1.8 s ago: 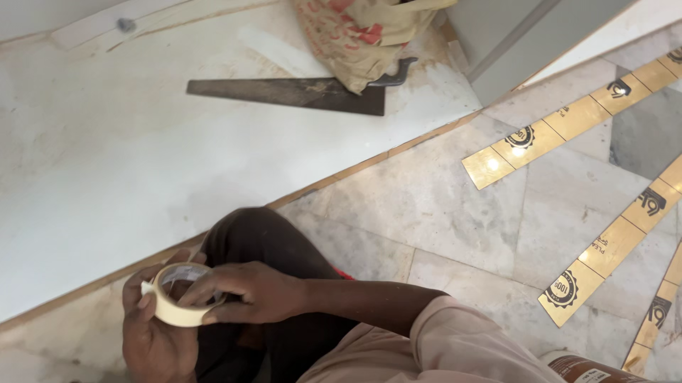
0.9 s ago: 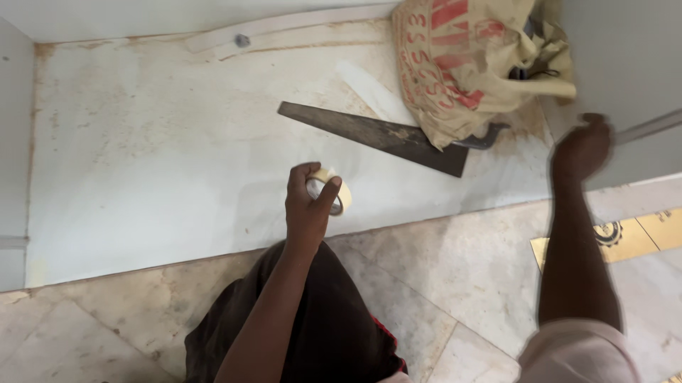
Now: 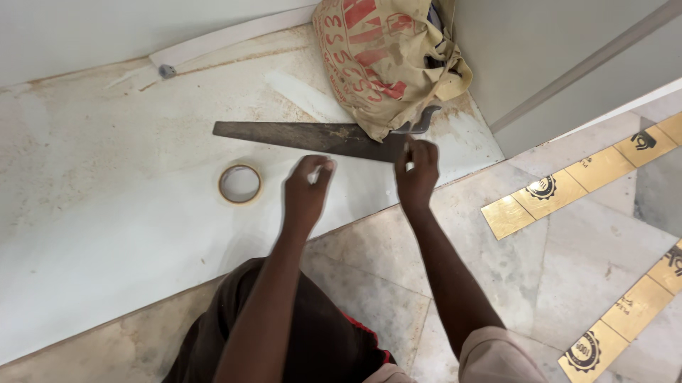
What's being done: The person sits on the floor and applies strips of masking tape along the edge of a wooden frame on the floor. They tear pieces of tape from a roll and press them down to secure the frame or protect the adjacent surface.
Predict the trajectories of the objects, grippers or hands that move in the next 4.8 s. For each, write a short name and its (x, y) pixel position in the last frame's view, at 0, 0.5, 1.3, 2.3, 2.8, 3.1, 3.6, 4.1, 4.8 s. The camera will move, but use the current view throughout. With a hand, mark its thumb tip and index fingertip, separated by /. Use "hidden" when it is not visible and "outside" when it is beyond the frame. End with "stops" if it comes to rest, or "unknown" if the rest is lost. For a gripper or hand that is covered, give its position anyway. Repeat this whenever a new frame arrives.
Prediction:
gold edging strip with white back: (266, 26) (447, 103) (420, 137) (430, 184) (429, 269) (386, 330) (499, 151) stops
left hand: (331, 166)/(325, 163) (383, 178)/(391, 178) (356, 202)/(356, 200) (393, 271)/(389, 272) outside outside (567, 381)/outside (475, 202)/(486, 235) (406, 207)/(423, 238)
right hand: (405, 153)/(408, 137) (369, 205)/(378, 194) (366, 188)/(363, 185) (381, 248)/(376, 246) (407, 318)/(393, 324) outside outside outside outside

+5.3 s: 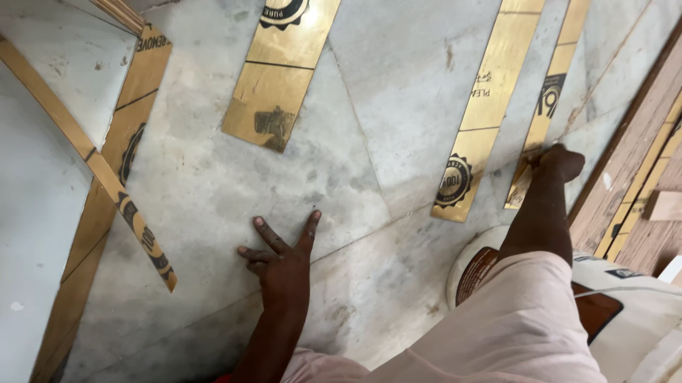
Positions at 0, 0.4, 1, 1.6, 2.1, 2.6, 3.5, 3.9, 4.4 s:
long thin gold strip: (597, 83) (520, 102) (252, 168) outside outside outside hidden hidden outside
left hand: (275, 251)/(310, 212) (293, 243)/(317, 200) (357, 356)/(290, 354) outside unknown
right hand: (559, 141)/(552, 149) (448, 83)/(455, 80) (327, 274)/(328, 279) outside (289, 288)/(271, 302) outside outside outside outside

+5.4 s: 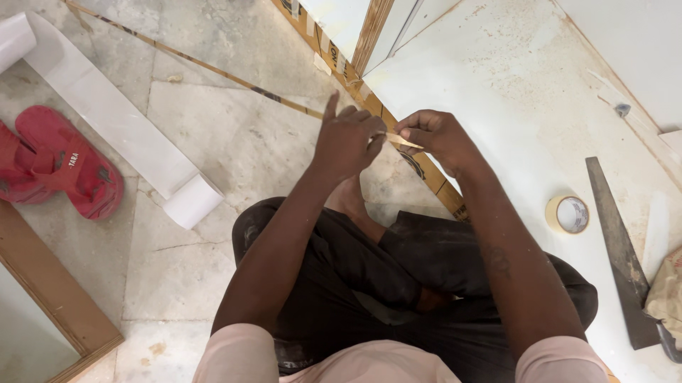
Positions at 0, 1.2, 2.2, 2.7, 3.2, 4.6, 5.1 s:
long thin gold strip: (234, 79) (205, 85) (184, 110) (176, 124) (197, 155) (147, 339) hidden
left hand: (380, 136)/(377, 132) (379, 148)/(375, 151) (374, 160)/(373, 159) (376, 158)/(374, 158) (370, 159)/(370, 158) outside (248, 359)/(238, 350)
right hand: (402, 129)/(398, 130) (387, 152)/(390, 148) (383, 163)/(386, 160) (383, 162)/(389, 164) (379, 160)/(384, 166) (361, 188)/(356, 185) (390, 177)/(387, 174)

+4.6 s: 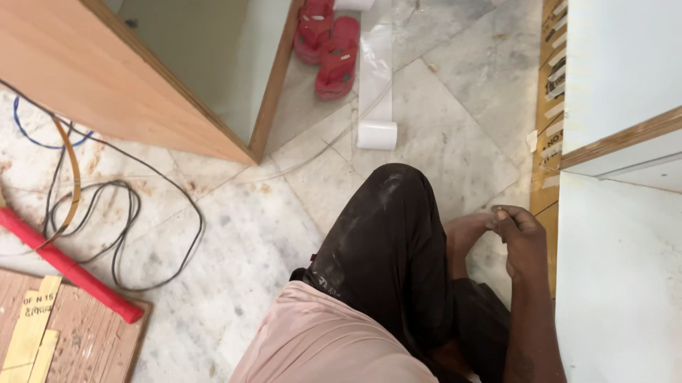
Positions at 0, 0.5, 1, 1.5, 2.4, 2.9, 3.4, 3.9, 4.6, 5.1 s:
masking tape roll: outside outside outside outside outside outside outside (653, 315) (666, 314) (637, 314)
small piece of gold and white strip: hidden (520, 239) (550, 255) (550, 251) (531, 234) (521, 225) (516, 245) (610, 245) (629, 253) (599, 285)
left hand: (162, 332)/(156, 338) (329, 237)/(329, 227) (540, 251)/(529, 252) (522, 204)/(520, 211) (525, 200)/(530, 211) (537, 196)/(551, 203) (540, 238)/(541, 243) (615, 254)/(624, 257) (625, 253)/(644, 255) (605, 290)/(601, 284)
right hand: (500, 216)/(495, 212) (532, 227)/(528, 225) (584, 263)/(566, 263) (571, 268)/(553, 265) (530, 253)/(520, 280) (484, 262)/(527, 247) outside (630, 333)/(648, 334) (637, 307)/(654, 315) (612, 295)/(646, 310)

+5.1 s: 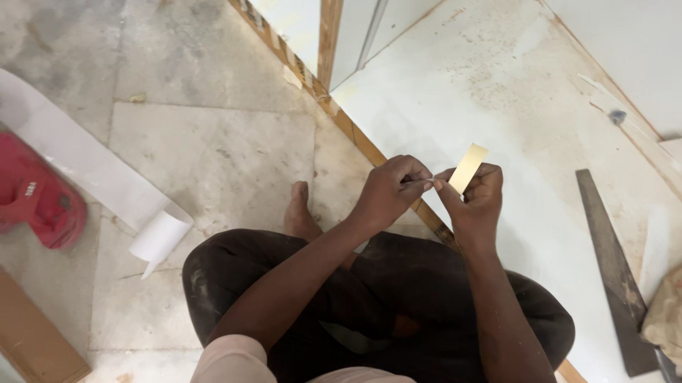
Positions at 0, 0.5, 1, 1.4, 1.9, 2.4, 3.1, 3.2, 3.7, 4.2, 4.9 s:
masking tape roll: (467, 170) (451, 174) (466, 170) (456, 174) (448, 172) (547, 153) (438, 160) (439, 157) (444, 155) (444, 161) (414, 212)
small piece of gold and white strip: (424, 182) (429, 194) (422, 180) (421, 186) (408, 174) (395, 163) (399, 163) (395, 163) hidden hidden hidden
left hand: (430, 184)/(425, 179) (426, 193)/(424, 191) (422, 181)/(418, 177) (420, 185)/(413, 184) (412, 166)/(413, 169) (395, 159)/(401, 146) (427, 171)/(428, 161) (420, 167)/(424, 159) (404, 153)/(409, 139) (428, 169)/(429, 148) (438, 184)/(440, 185)
right hand: (438, 180)/(466, 170) (439, 185)/(449, 168) (426, 183)/(452, 174) (426, 187)/(449, 177) (449, 172)/(453, 156) (512, 153)/(532, 150) (421, 195)/(432, 179) (445, 181)/(456, 163) (461, 178)/(477, 144) (430, 186)/(458, 150) (447, 190)/(442, 173)

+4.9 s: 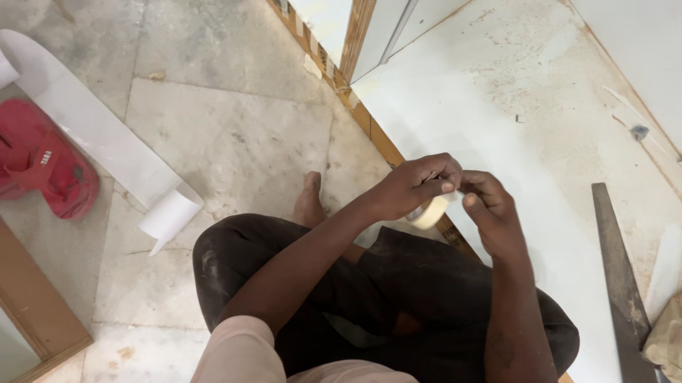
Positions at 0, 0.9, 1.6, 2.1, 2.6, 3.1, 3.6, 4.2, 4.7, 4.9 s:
masking tape roll: (428, 211) (435, 189) (434, 186) (436, 185) stops
small piece of gold and white strip: hidden (410, 140) (428, 159) hidden hidden hidden hidden hidden hidden hidden
left hand: (453, 184)/(455, 186) (403, 150)/(419, 125) (419, 165)/(431, 140) (423, 171)/(434, 144) (422, 168)/(427, 155) (421, 165)/(429, 152) (424, 165)/(430, 153) (424, 165)/(433, 154) (426, 165)/(431, 161) (429, 164)/(430, 161)
right hand: (461, 192)/(456, 174) (453, 183)/(446, 171) (438, 184)/(438, 184) (439, 180)/(438, 184) (440, 179)/(439, 184) stops

